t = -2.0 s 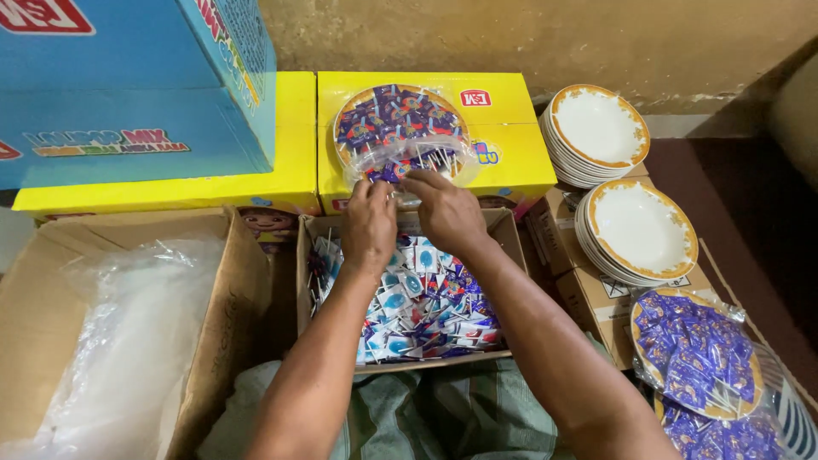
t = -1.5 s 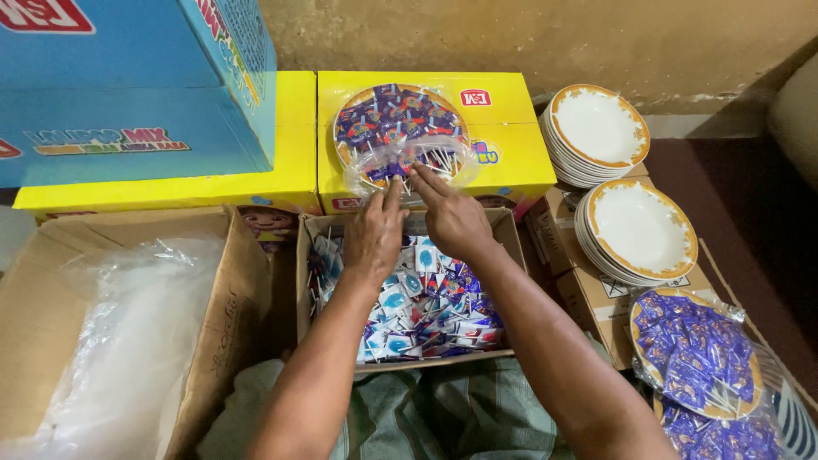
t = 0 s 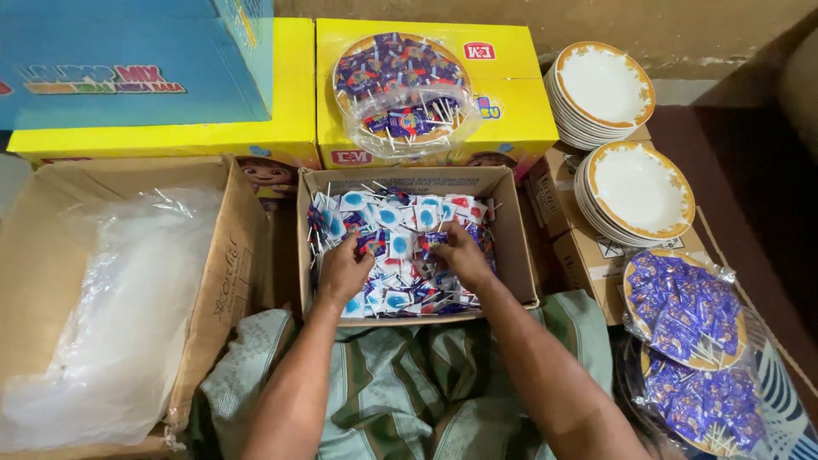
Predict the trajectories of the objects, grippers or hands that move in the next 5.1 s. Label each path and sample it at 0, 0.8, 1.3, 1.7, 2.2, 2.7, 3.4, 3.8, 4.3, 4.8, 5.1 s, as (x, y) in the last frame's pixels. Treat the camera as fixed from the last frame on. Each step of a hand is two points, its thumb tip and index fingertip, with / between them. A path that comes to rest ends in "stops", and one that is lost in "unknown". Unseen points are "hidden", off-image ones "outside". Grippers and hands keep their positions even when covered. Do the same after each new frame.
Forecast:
purple wrapped lollipop: (435, 239) (426, 230) (449, 133) (442, 114) (441, 115) (441, 115) hidden hidden hidden hidden hidden
blue lollipop in white and purple wrapper: hidden hidden hidden hidden (407, 215) (402, 215) (432, 118) (437, 120) (434, 120) (442, 118) (442, 118)
left hand: (371, 253)/(366, 247) (369, 253)/(368, 247) (369, 252)/(369, 246) (371, 253)/(369, 242) (356, 241)/(354, 231) (374, 242)/(368, 233) (384, 249)/(375, 247) (386, 251)/(378, 247) (389, 252)/(381, 250) (364, 221)/(364, 221) (324, 130)/(327, 117)
right hand: (434, 247)/(432, 232) (431, 234)/(431, 227) (458, 139)/(455, 131) (448, 131)/(453, 120) (407, 221)/(402, 215) (414, 213)/(409, 212) (435, 133)/(438, 119) (448, 119)/(472, 118) (424, 135)/(422, 130) (464, 127)/(456, 118) (498, 98)/(488, 91)

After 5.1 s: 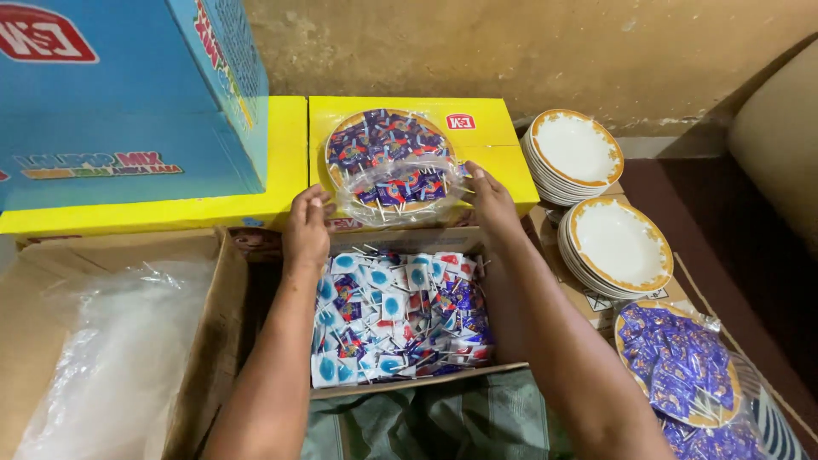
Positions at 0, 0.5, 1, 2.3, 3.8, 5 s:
clear plastic bag: (392, 171) (395, 175) (397, 181) (402, 194) (403, 205) (404, 234)
left hand: (315, 202)/(319, 188) (369, 204)/(356, 195) (356, 219)/(352, 201) (348, 240)/(354, 221) (330, 241)/(318, 252) (348, 319)/(342, 316)
right hand: (480, 171)/(471, 162) (444, 200)/(449, 195) (461, 202)/(456, 188) (486, 212)/(463, 200) (496, 228)/(507, 229) (476, 284)/(480, 280)

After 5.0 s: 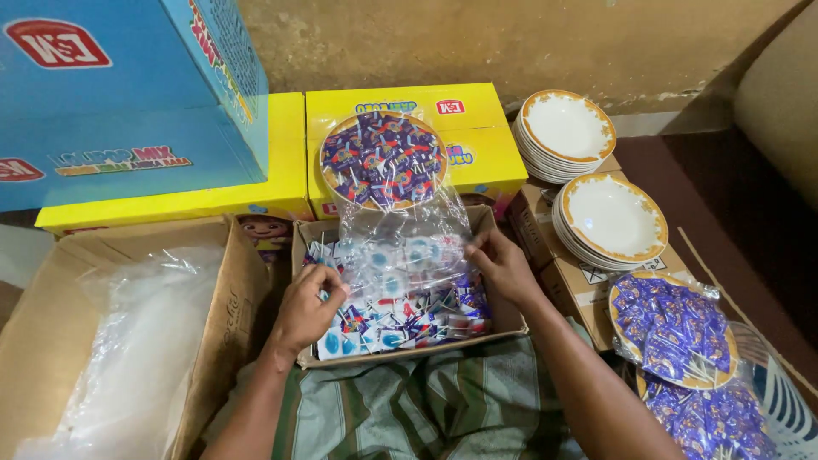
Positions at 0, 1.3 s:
clear plastic bag: (392, 208) (381, 170)
left hand: (344, 288)/(338, 285) (330, 178)/(344, 198)
right hand: (461, 252)/(466, 250) (441, 154)/(440, 176)

